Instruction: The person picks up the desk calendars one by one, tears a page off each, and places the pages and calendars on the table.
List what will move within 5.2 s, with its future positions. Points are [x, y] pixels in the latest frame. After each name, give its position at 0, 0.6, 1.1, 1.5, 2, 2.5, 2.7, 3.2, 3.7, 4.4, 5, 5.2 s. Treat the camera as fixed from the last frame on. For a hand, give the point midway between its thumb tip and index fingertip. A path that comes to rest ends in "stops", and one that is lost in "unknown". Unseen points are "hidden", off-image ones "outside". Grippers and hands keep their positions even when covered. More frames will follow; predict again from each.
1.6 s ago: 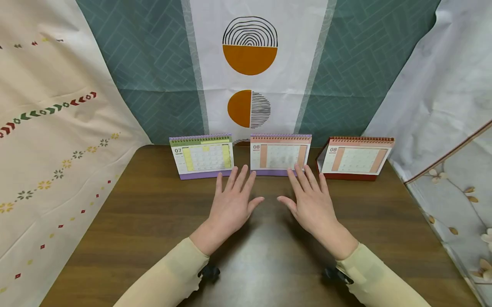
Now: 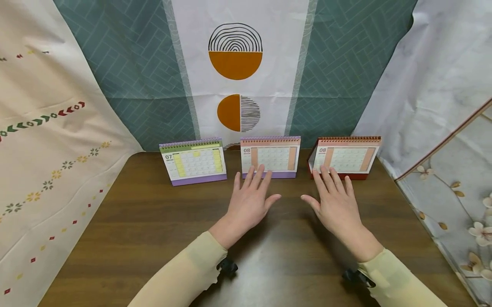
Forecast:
right hand: [306, 184] [321, 181] [334, 179] [343, 177] [355, 174] [362, 171] [365, 168] [367, 165] [370, 163] [365, 158] [363, 164] [363, 169]

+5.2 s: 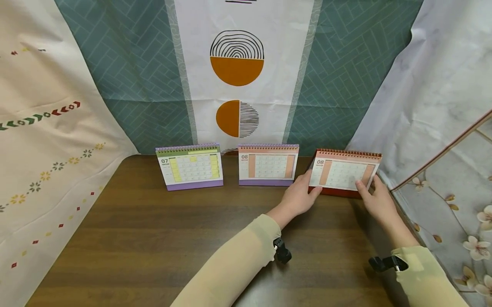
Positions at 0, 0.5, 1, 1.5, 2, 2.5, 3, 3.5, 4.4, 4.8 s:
desk calendar with red base: [344, 173] [344, 177] [343, 182] [343, 184] [315, 187] [284, 184] [269, 178] [265, 175] [262, 172] [259, 170]
pink August calendar page: [345, 171] [345, 174] [344, 178] [343, 181] [317, 182] [285, 180] [270, 174] [266, 170] [263, 166] [259, 164]
left hand: [314, 178] [312, 180] [311, 182] [308, 184] [284, 190] [253, 192] [241, 188] [236, 186] [234, 183] [231, 183]
right hand: [360, 179] [362, 184] [365, 189] [365, 194] [341, 197] [310, 193] [298, 187] [293, 181] [291, 174] [288, 171]

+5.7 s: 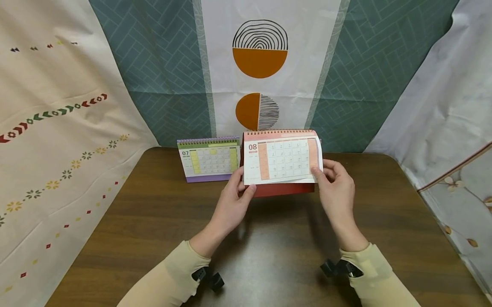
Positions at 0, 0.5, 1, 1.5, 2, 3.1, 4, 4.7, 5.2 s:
desk calendar with red base: [280, 165] [281, 165] [281, 168] [280, 172] [281, 172] [277, 176] [283, 176] stops
pink August calendar page: [282, 158] [284, 158] [285, 158] [289, 153] [285, 151] [283, 154] [292, 151] [300, 153] [316, 153]
left hand: [252, 176] [254, 177] [252, 176] [254, 180] [256, 183] [257, 186] stops
right hand: [314, 164] [318, 169] [323, 158] [315, 164] [308, 160] [277, 166] [303, 143] [311, 135] [336, 126]

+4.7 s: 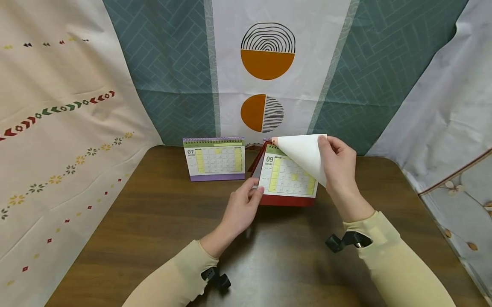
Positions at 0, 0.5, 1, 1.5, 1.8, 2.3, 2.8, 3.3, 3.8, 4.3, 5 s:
desk calendar with red base: [288, 176] [289, 178] [286, 181] [286, 184] [285, 185] [293, 191] [286, 186] [287, 186] [285, 182] [285, 177] [291, 177]
pink August calendar page: [306, 153] [322, 153] [339, 152] [351, 153] [360, 153] [368, 159] [385, 162] [394, 179] [391, 194] [372, 213] [388, 224]
left hand: [263, 187] [262, 189] [257, 193] [256, 195] [252, 196] [262, 200] [253, 197] [255, 197] [253, 193] [254, 190] [260, 190]
right hand: [317, 136] [341, 128] [358, 127] [376, 130] [391, 134] [393, 140] [412, 143] [417, 150] [400, 166] [372, 211] [365, 244]

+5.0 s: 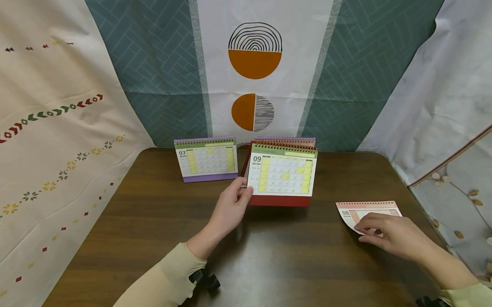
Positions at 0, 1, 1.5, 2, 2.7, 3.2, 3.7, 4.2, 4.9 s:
desk calendar with red base: [281, 175] [301, 176] [308, 176] [320, 177] [338, 177] [352, 177] [356, 176] [358, 173] [360, 170]
pink August calendar page: [370, 216] [386, 219] stops
left hand: [251, 188] [269, 188] [278, 188] [290, 188] [304, 181] [314, 180] [319, 181] [322, 180] [323, 180]
right hand: [356, 237] [347, 198] [336, 192] [344, 194] [361, 196] [372, 196] [378, 194] [382, 188] [384, 182]

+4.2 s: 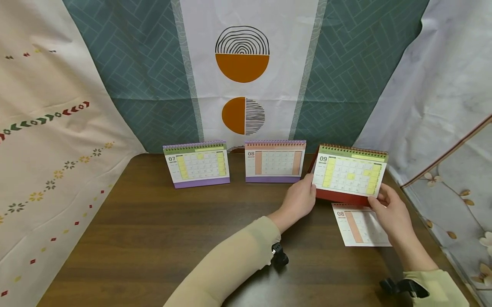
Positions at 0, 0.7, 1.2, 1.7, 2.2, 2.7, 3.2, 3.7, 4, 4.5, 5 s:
desk calendar with red base: [349, 175] [351, 172] [351, 171] [350, 172] [351, 169] [350, 166] stops
left hand: [313, 182] [315, 182] [315, 178] [316, 184] [318, 181] [319, 180] [318, 179] [310, 176] [301, 178] [283, 180] [264, 178]
right hand: [374, 190] [375, 183] [367, 183] [366, 184] [366, 179] [366, 177] [367, 178] [371, 176] [365, 175] [352, 176] [336, 176]

